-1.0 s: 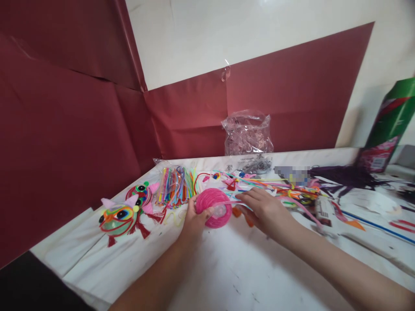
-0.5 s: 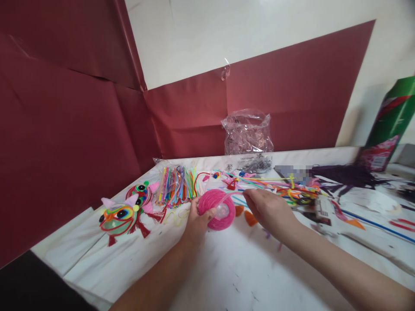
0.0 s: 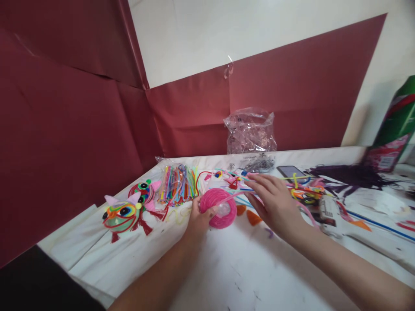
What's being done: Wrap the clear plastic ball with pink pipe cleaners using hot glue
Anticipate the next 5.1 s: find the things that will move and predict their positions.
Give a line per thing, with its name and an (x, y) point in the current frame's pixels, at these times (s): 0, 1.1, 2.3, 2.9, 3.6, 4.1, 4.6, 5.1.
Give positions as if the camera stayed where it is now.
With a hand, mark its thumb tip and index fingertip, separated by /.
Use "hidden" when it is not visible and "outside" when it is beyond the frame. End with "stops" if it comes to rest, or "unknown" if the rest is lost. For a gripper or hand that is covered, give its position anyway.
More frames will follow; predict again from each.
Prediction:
ball wrapped in pink pipe cleaner: (218, 208) (224, 211) (213, 199) (216, 200) (217, 203) (217, 207) (220, 207) (220, 207)
white hot glue gun: (331, 214) (331, 214) (331, 214) (329, 210) (344, 219) (268, 225) (270, 231) (272, 232)
left hand: (215, 207)/(206, 197) (218, 206)/(214, 202) (211, 197)/(207, 188) (214, 199)/(210, 187) (213, 200)/(210, 191) (218, 209)/(206, 195) (222, 213)/(209, 197) (222, 212)/(208, 195)
right hand: (250, 193)/(244, 190) (232, 220)/(230, 196) (216, 296)/(218, 278) (341, 225)/(337, 212) (347, 229)/(328, 237) (267, 245)/(257, 240) (270, 254)/(260, 241) (273, 255)/(262, 244)

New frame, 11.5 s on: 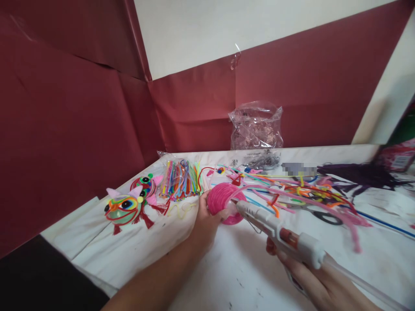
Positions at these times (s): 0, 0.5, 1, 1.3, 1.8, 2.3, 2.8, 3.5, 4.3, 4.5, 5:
left hand: (229, 211)/(214, 191) (229, 210)/(213, 191) (225, 209)/(210, 190) (222, 206)/(209, 189) (223, 208)/(211, 188) (222, 205)/(211, 187) (222, 207)/(211, 188) (226, 210)/(214, 189) stops
right hand: (275, 255)/(266, 249) (273, 252)/(265, 249) (284, 250)/(275, 246) (282, 251)/(273, 244) (286, 251)/(274, 248) (283, 249)/(274, 248) (284, 249)/(274, 247) (281, 256)/(270, 246) (280, 253)/(271, 247) (274, 256)/(265, 251) (284, 257)/(271, 245)

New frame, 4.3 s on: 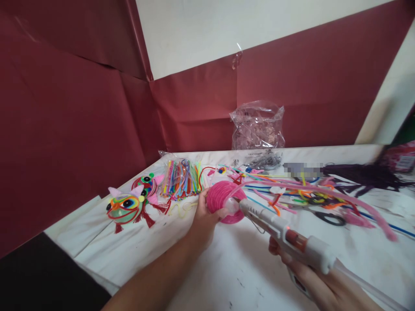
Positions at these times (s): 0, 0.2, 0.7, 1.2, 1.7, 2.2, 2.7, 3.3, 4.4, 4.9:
white hot glue gun: (285, 232) (281, 236) (288, 232) (281, 237) (285, 236) (285, 237) (283, 239) (286, 235) (285, 237) (284, 241)
right hand: (281, 253)/(271, 247) (275, 256)/(266, 251) (285, 257)/(272, 245) (273, 255)/(270, 263) (275, 255)/(268, 252) (275, 257)/(267, 249) (275, 255)/(272, 260) (279, 257)/(268, 248) (279, 260)/(267, 251) (278, 259)/(267, 251)

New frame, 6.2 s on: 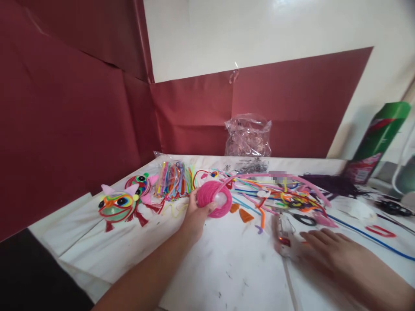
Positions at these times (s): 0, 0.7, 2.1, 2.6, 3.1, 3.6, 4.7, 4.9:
ball wrapped in pink pipe cleaner: (214, 199) (224, 204) (229, 211) stops
left hand: (216, 202)/(203, 189) (230, 216)/(212, 190) (236, 222)/(217, 196) (234, 221)/(215, 194) (235, 220)/(216, 196) (234, 218)/(215, 194) stops
right hand: (301, 251)/(297, 248) (243, 210)/(242, 216) (244, 216)/(246, 222) (247, 213)/(247, 218) (246, 215)/(249, 222) stops

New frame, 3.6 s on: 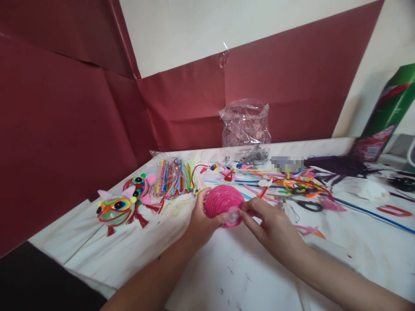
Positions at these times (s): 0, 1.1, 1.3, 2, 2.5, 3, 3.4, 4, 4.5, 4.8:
left hand: (231, 214)/(211, 190) (231, 214)/(209, 190) (231, 214)/(210, 190) (233, 216)/(211, 193) (230, 213)/(208, 190) (234, 215)/(210, 192) (223, 207)/(214, 195) (227, 211)/(213, 195) (230, 214)/(214, 196) (222, 207)/(210, 193)

